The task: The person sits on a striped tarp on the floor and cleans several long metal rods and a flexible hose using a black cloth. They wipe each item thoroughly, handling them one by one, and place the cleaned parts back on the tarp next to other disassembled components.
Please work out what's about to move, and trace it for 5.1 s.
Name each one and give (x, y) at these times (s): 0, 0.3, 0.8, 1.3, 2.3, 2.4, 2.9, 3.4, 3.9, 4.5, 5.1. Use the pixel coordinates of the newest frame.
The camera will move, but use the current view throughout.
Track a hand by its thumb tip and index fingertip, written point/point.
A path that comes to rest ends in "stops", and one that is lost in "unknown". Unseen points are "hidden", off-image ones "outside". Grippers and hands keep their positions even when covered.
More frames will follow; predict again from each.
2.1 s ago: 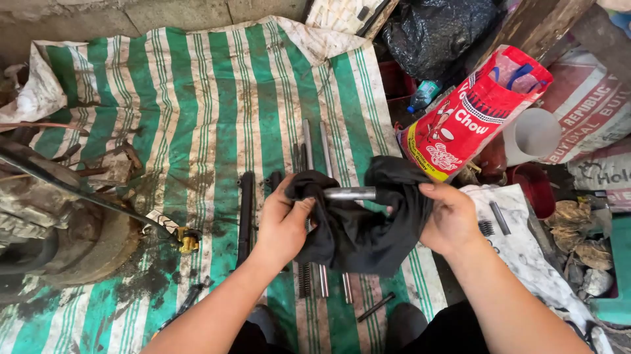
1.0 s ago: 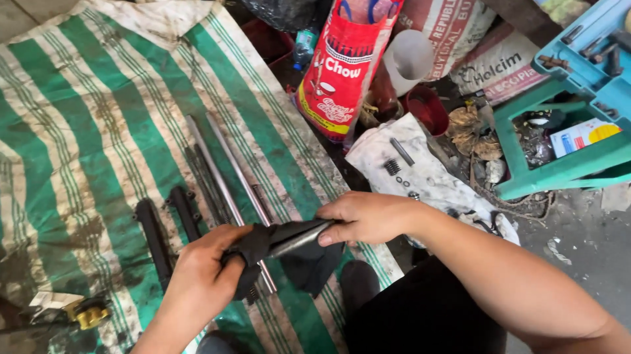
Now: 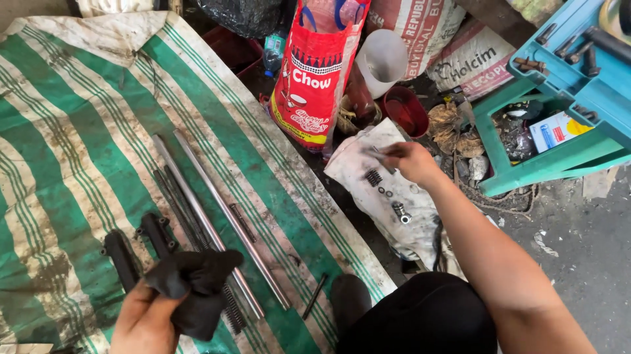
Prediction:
black cloth: (197, 288) (217, 292) (205, 288) (283, 233) (359, 171) (356, 167) (263, 211) (236, 260) (193, 268) (222, 214) (250, 179)
dark metal damper rod: (314, 297) (314, 297) (314, 297) (314, 297) (319, 287) (318, 284) (204, 229) (97, 329) (120, 274) (197, 250) (249, 174)
left hand: (182, 283)/(185, 261) (195, 289)/(196, 267) (182, 289)/(187, 269) (281, 244)/(281, 228) (322, 295)/(315, 283) (321, 295)/(315, 287) (228, 218)/(206, 213) (141, 283)/(139, 271) (165, 273)/(126, 249) (230, 271)/(217, 236) (217, 281)/(198, 258)
right hand: (385, 161)/(381, 154) (389, 170)/(391, 166) (402, 156)/(401, 152) (272, 212)/(268, 211) (378, 167)/(359, 148) (383, 157)/(365, 148) (285, 195)/(257, 193) (245, 229)/(227, 219) (217, 261)/(200, 226) (231, 183)/(216, 185) (280, 120)/(257, 123)

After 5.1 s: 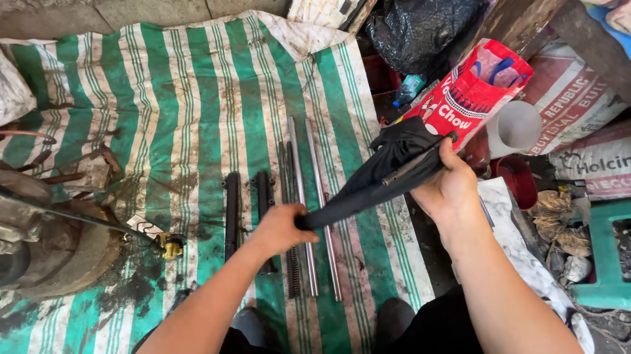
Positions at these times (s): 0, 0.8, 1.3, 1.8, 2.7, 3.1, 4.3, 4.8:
black cloth: (389, 172) (338, 197) (348, 230) (359, 230) (343, 228) (326, 267) (341, 229) (344, 230)
dark metal damper rod: (418, 161) (364, 181) (353, 201) (342, 198) (344, 222) (341, 239) (343, 211) (328, 221)
left hand: (319, 241)/(308, 218) (302, 209)/(291, 170) (329, 220)/(337, 233) (319, 223)/(334, 217) (315, 238)/(324, 229) (323, 254)/(330, 253) (320, 231)/(327, 211) (299, 221)/(301, 238)
right hand: (447, 135)/(422, 132) (391, 172)/(389, 162) (359, 197)/(362, 199) (385, 205)/(367, 177) (369, 211)/(366, 207) (367, 223)/(357, 217) (359, 183)/(348, 192) (388, 206)/(378, 185)

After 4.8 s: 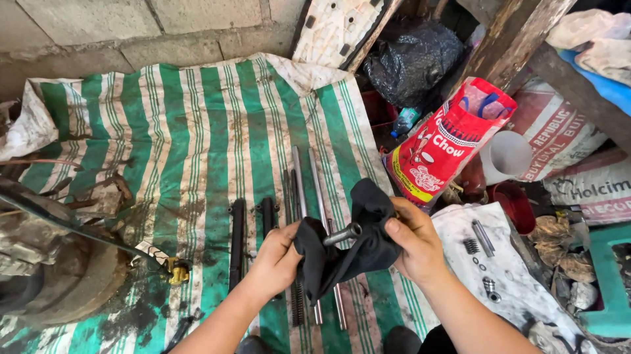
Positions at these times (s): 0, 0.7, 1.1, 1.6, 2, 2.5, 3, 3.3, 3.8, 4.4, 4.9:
black cloth: (350, 246) (351, 241) (361, 255) (343, 259) (329, 258) (340, 251) (337, 261) (337, 261) (335, 261) (343, 275) (354, 287)
dark metal damper rod: (335, 237) (332, 239) (323, 226) (327, 219) (320, 223) (324, 232) (336, 240) (337, 237) (335, 239) (341, 253) (343, 263)
left hand: (309, 236)/(310, 254) (310, 241)/(314, 244) (302, 229)/(315, 235) (334, 251)/(339, 244) (329, 247)/(325, 252) (302, 241)/(310, 247) (315, 250)/(316, 256) (312, 248)/(317, 249) (309, 252)/(315, 240) (313, 263)/(320, 247) (314, 266)/(322, 252)
right hand: (390, 223)/(380, 204) (397, 225)/(395, 217) (423, 212)/(422, 213) (368, 240)/(371, 225) (349, 256)/(345, 227) (381, 228)/(380, 217) (361, 243)/(361, 229) (363, 236)/(359, 230) (366, 242)/(358, 231) (365, 251)/(369, 246) (363, 266)/(347, 254)

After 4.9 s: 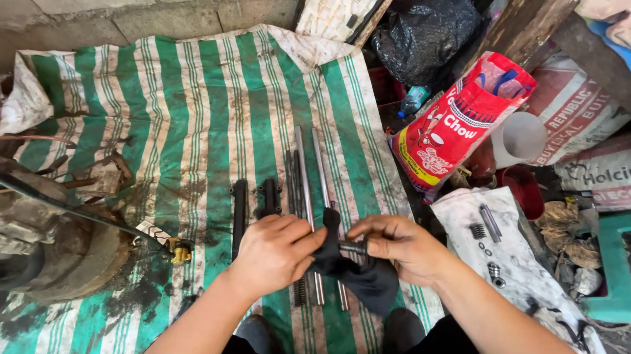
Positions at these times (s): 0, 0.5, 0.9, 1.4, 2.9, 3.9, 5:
black cloth: (357, 270) (310, 292) (315, 260) (335, 291) (359, 261) (348, 240) (313, 241)
dark metal damper rod: (345, 246) (330, 281) (331, 253) (342, 262) (349, 233) (339, 210) (309, 214)
left hand: (316, 249)/(323, 234) (308, 274)/(300, 286) (301, 246)/(301, 251) (310, 261)/(320, 247) (348, 245)/(362, 244) (324, 217)/(338, 205) (285, 231)/(289, 208)
right hand: (366, 250)/(350, 236) (345, 291)/(327, 282) (350, 265)/(340, 268) (359, 275)/(340, 251) (348, 240)/(354, 230) (382, 214)/(368, 196) (331, 202)/(331, 194)

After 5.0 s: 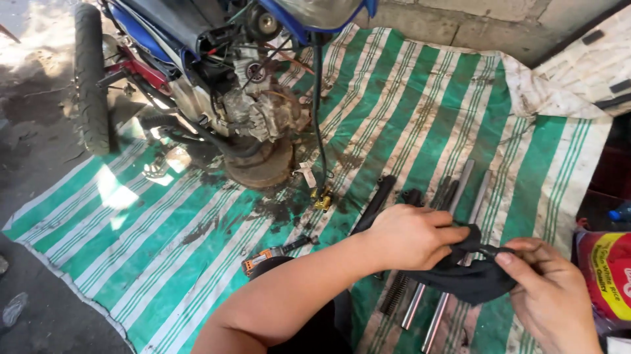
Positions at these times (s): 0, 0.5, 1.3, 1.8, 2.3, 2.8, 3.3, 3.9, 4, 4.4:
black cloth: (465, 275) (456, 274) (443, 271) (467, 272) (460, 280) (464, 280) (486, 279) (469, 286) (475, 277) (475, 252)
dark metal damper rod: (478, 250) (474, 248) (468, 260) (495, 264) (483, 262) (474, 252) (463, 240) (470, 240) (471, 227) hidden
left hand: (450, 248)/(469, 232) (444, 249)/(464, 233) (449, 256)/(456, 244) (469, 259)/(479, 250) (463, 263)/(479, 252) (459, 271)/(476, 264) (460, 240)/(465, 237) (464, 248)/(470, 259) (462, 240)/(481, 236) (467, 224)/(473, 214)
right hand: (504, 254)/(509, 247) (495, 250)/(496, 250) (481, 267)/(484, 271) (508, 266)/(509, 257) (491, 271)/(497, 265) (485, 285)/(489, 276) (540, 288)/(530, 265) (501, 287)/(511, 284) (532, 285)/(549, 279) (471, 279)/(492, 244)

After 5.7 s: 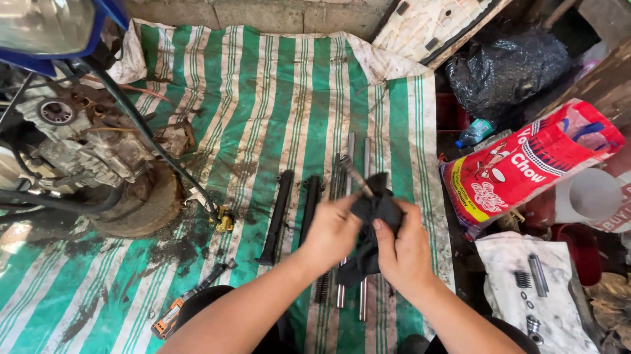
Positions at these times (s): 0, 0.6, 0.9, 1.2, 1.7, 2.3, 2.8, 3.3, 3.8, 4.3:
black cloth: (371, 228) (378, 223) (382, 237) (389, 248) (383, 256) (381, 256) (374, 269) (402, 267) (411, 268) (423, 249)
dark metal damper rod: (361, 183) (364, 202) (357, 200) (367, 207) (360, 217) (360, 224) (369, 222) (371, 217) (373, 221) (361, 231)
left hand: (369, 203)/(375, 209) (334, 187)/(318, 179) (336, 196)/(320, 183) (322, 190)/(317, 166) (339, 200)/(336, 199) (343, 216)/(349, 201) (370, 222)/(376, 217) (340, 192)/(345, 190) (340, 197)/(341, 198) (332, 193)/(331, 201)
right hand: (378, 222)/(391, 202) (396, 236)/(403, 220) (399, 236)/(401, 218) (402, 237)/(404, 219) (399, 253)/(405, 231) (398, 263)/(404, 239) (384, 247)/(389, 232) (420, 253)/(421, 241) (430, 255)/(430, 241) (438, 226)/(441, 212)

